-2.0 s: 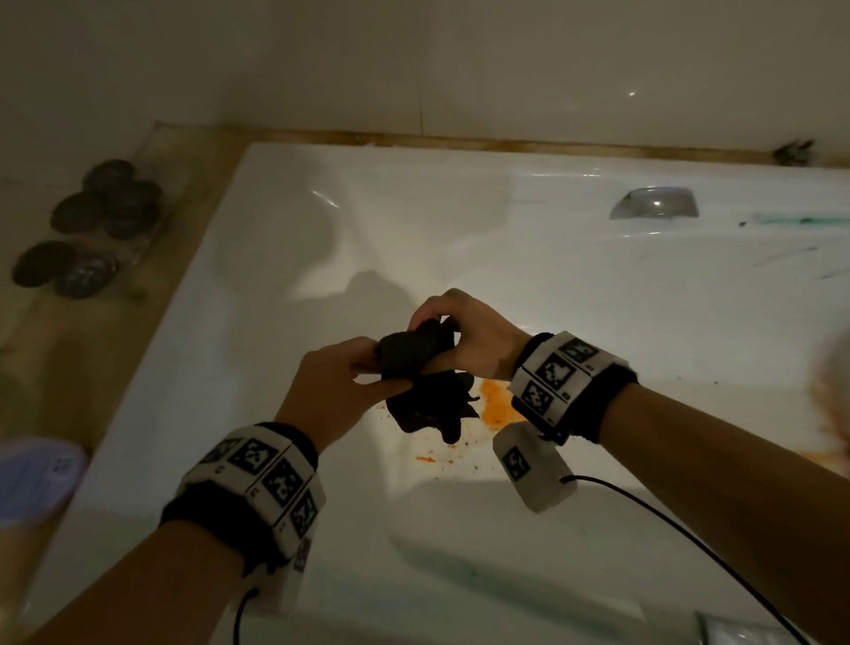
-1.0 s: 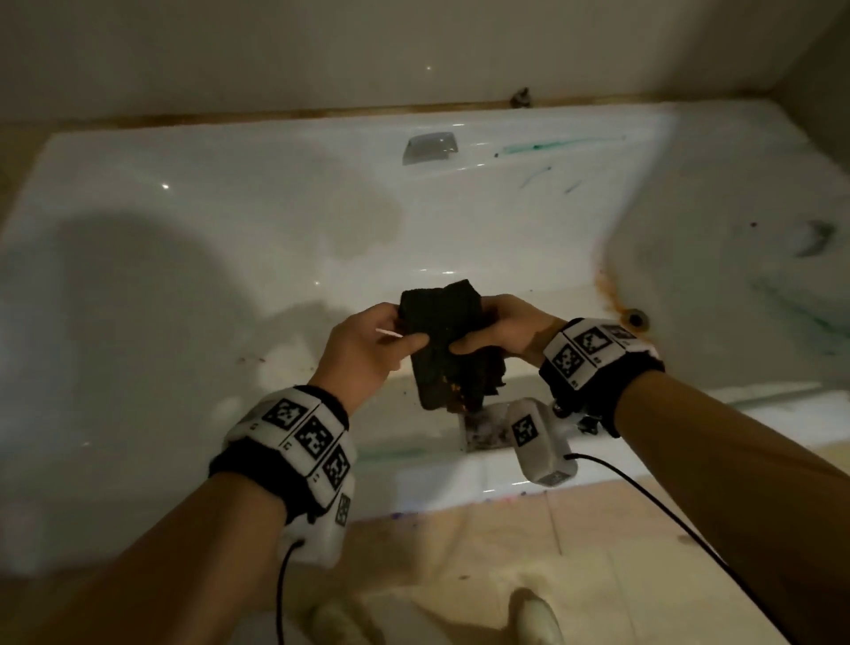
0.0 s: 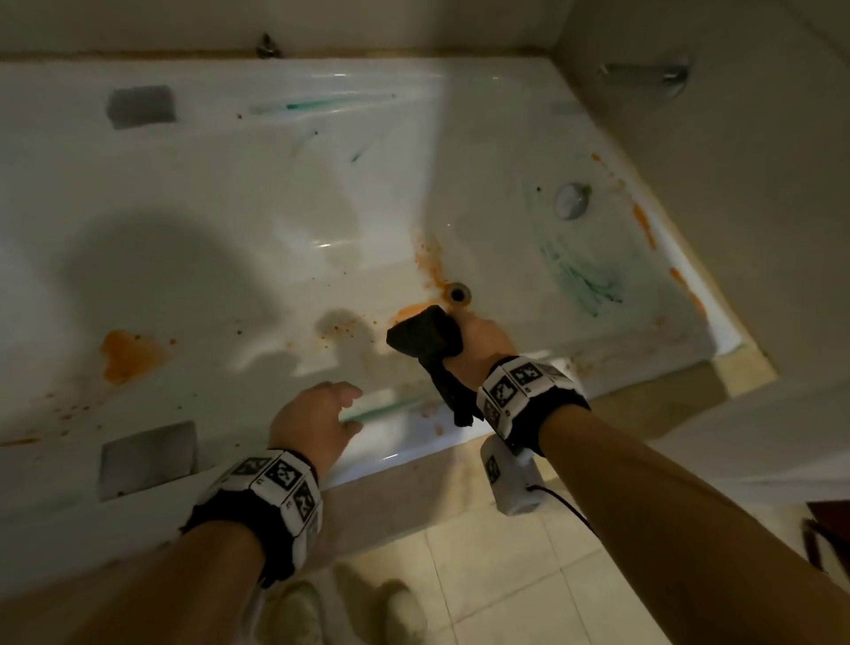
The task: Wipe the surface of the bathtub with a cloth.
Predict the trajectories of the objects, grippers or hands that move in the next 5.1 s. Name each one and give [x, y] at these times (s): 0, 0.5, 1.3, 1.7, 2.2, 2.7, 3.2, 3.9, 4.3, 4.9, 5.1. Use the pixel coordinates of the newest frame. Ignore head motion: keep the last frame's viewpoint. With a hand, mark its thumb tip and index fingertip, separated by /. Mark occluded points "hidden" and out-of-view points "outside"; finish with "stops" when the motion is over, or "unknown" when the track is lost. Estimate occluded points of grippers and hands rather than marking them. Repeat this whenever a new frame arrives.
black cleaning cloth: [433, 348] [659, 284] [680, 324] [674, 334] [633, 341] [626, 334] [609, 348] [578, 329] [587, 358] [572, 381] [568, 377]
left hand: [357, 414]/[359, 386] [538, 388]/[514, 341] [521, 410]/[508, 363] [522, 410]/[508, 362] [521, 410]/[509, 364] [594, 300]/[557, 297] [607, 323]/[595, 316] [588, 337]/[585, 310] [590, 381]/[582, 354] [547, 412]/[583, 369] [548, 405]/[576, 362]
right hand: [442, 344]/[441, 323] [661, 278]/[662, 268] [677, 324]/[681, 306] [686, 319]/[682, 303] [635, 335]/[650, 307] [625, 323]/[608, 302] [658, 375]/[633, 316] [652, 372]/[629, 315] [626, 377]/[604, 325] stops

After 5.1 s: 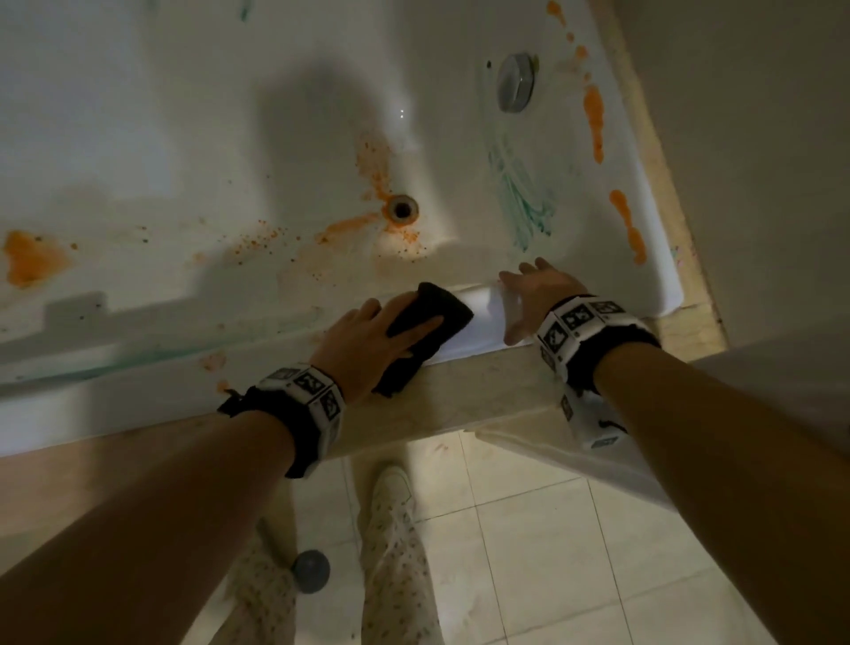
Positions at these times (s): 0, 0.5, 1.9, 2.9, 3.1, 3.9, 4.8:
black cleaning cloth: [422, 332] [398, 332] [191, 314] [148, 395] [83, 379] outside outside
left hand: [395, 364]/[431, 316] [375, 360]/[401, 314] [175, 321]/[201, 283] [129, 416]/[151, 375] [63, 391]/[90, 360] outside outside
right hand: [503, 335]/[503, 266] [470, 334]/[462, 276] [335, 351]/[341, 314] [201, 392]/[211, 356] [170, 398]/[178, 353] [72, 413]/[102, 378] outside

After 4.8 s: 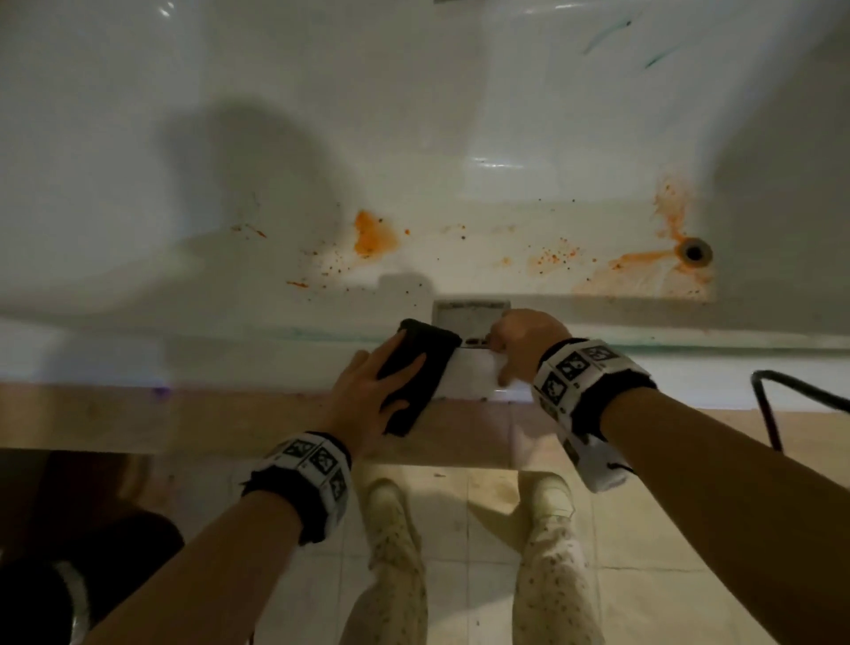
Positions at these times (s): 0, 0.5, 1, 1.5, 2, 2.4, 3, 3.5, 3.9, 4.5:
black cleaning cloth: [418, 370] [335, 352] [252, 343] [257, 351] [194, 352] [165, 341] [125, 218] [265, 264] [401, 293] [400, 334]
left hand: [394, 411]/[420, 360] [323, 358]/[339, 318] [235, 361]/[247, 321] [236, 352]/[252, 320] [187, 364]/[178, 337] [151, 345]/[152, 317] [113, 204]/[114, 191] [247, 270]/[255, 239] [228, 307]/[239, 294] [127, 308]/[132, 295]
right hand: [496, 382]/[498, 354] [491, 378]/[497, 346] [460, 342]/[462, 341] [382, 361]/[379, 343] [376, 371]/[382, 344] [377, 345]/[376, 330] [268, 249]/[294, 266] [256, 249]/[277, 243] [376, 276]/[386, 279] [392, 326]/[401, 321]

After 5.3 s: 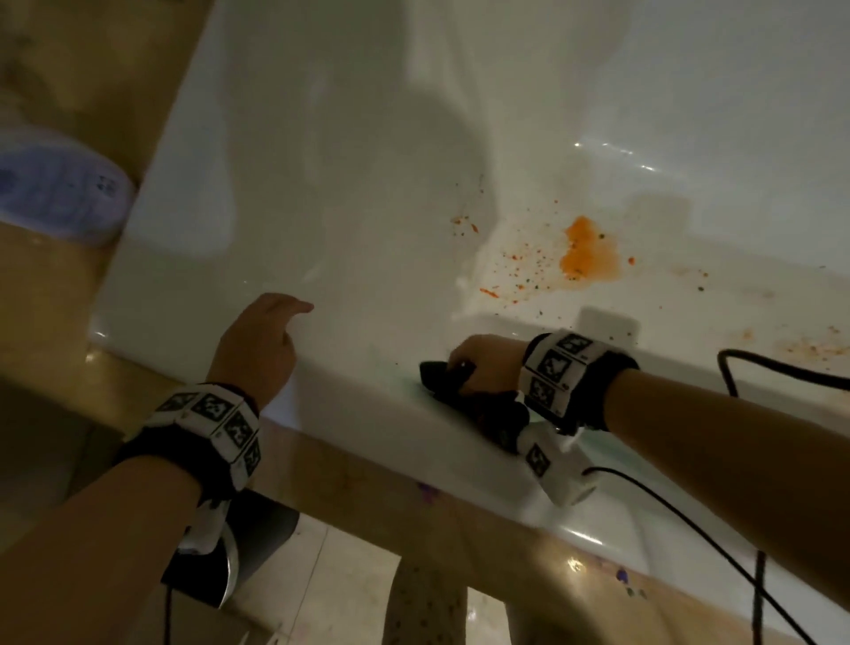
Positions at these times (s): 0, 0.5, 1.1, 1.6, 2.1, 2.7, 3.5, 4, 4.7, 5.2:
black cleaning cloth: [473, 403] [397, 381] [419, 335] [308, 319] [353, 299] [621, 235] [739, 509] [635, 460] [550, 388] [533, 415]
left hand: [268, 328]/[305, 303] [285, 310]/[318, 287] [254, 309]/[298, 266] [245, 304]/[271, 246] [257, 302]/[285, 256] [362, 293]/[382, 266] [441, 401]/[429, 360] [430, 397]/[417, 354] [382, 376]/[382, 337] [400, 362]/[411, 306]
right hand: [461, 386]/[451, 375] [402, 369]/[355, 348] [408, 317]/[394, 320] [323, 340]/[295, 286] [353, 306]/[362, 258] [618, 220]/[595, 219] [738, 487]/[709, 483] [611, 418]/[601, 427] [561, 384]/[538, 375] [537, 399]/[514, 390]

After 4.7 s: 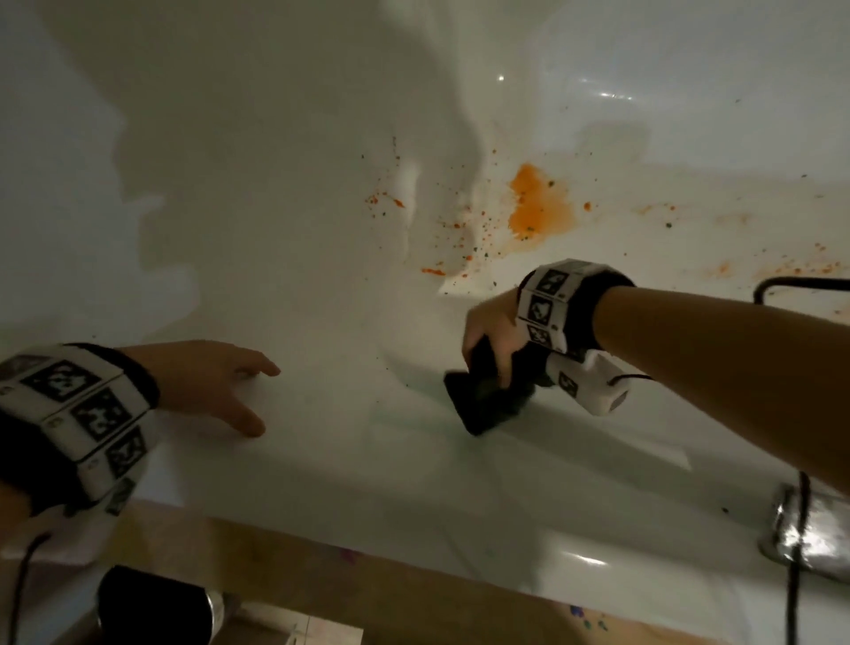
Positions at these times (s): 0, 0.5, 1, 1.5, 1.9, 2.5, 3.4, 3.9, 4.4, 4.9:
black cleaning cloth: [489, 391] [478, 418] [389, 374] [432, 327] [390, 441] [399, 346] [401, 334] [449, 434] [428, 239] outside
left hand: [274, 426]/[282, 368] [310, 393]/[324, 318] [287, 363]/[310, 311] [296, 352]/[311, 314] [266, 346]/[285, 307] [274, 320]/[296, 292] [284, 286]/[292, 278] [294, 282]/[299, 273] [343, 225]/[346, 220] outside
right hand: [498, 386]/[475, 375] [479, 401]/[458, 391] [394, 351]/[394, 348] [423, 330]/[423, 316] [383, 443]/[368, 435] [388, 328]/[398, 333] [382, 331]/[395, 332] [437, 415]/[419, 411] [406, 212]/[438, 243] outside

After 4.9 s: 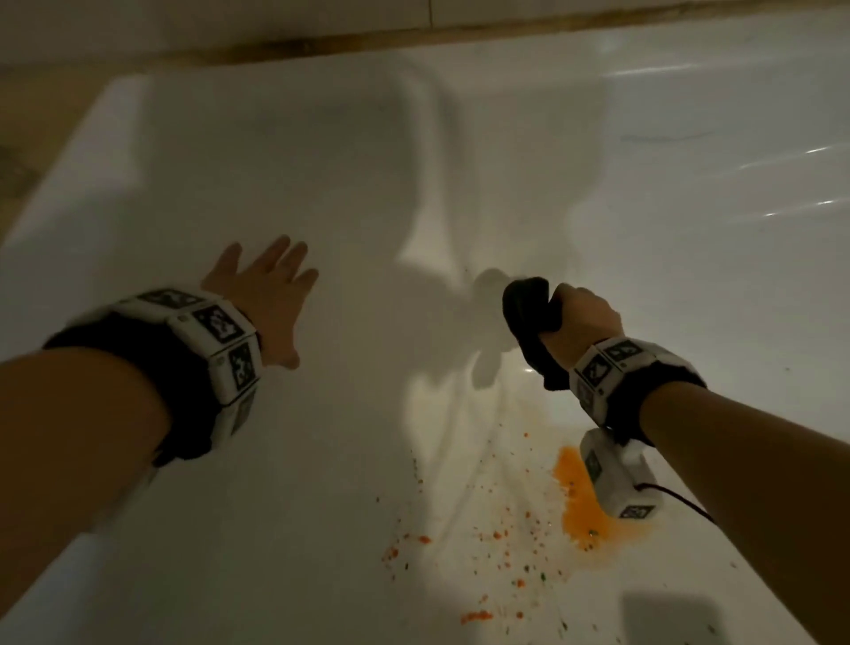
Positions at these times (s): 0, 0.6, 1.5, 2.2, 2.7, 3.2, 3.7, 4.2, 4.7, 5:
black cleaning cloth: [534, 327] [515, 226] [406, 481] [264, 405] [331, 335] [327, 276] [318, 226] [342, 473] [161, 306] [281, 504]
left hand: [298, 362]/[312, 268] [254, 367]/[289, 276] [266, 423]/[270, 299] [174, 451]/[147, 294] [170, 480]/[110, 322] [176, 473]/[108, 322] [181, 474]/[109, 320] [146, 501]/[99, 330] [139, 499]/[36, 339] [137, 502]/[35, 345]
right hand: [533, 306]/[554, 318] [519, 247]/[540, 203] [412, 460]/[400, 439] [282, 435]/[244, 410] [342, 334]/[335, 308] [334, 296]/[325, 231] [311, 223]/[330, 179] [349, 476]/[310, 464] [183, 349]/[159, 284] [309, 520]/[246, 496]

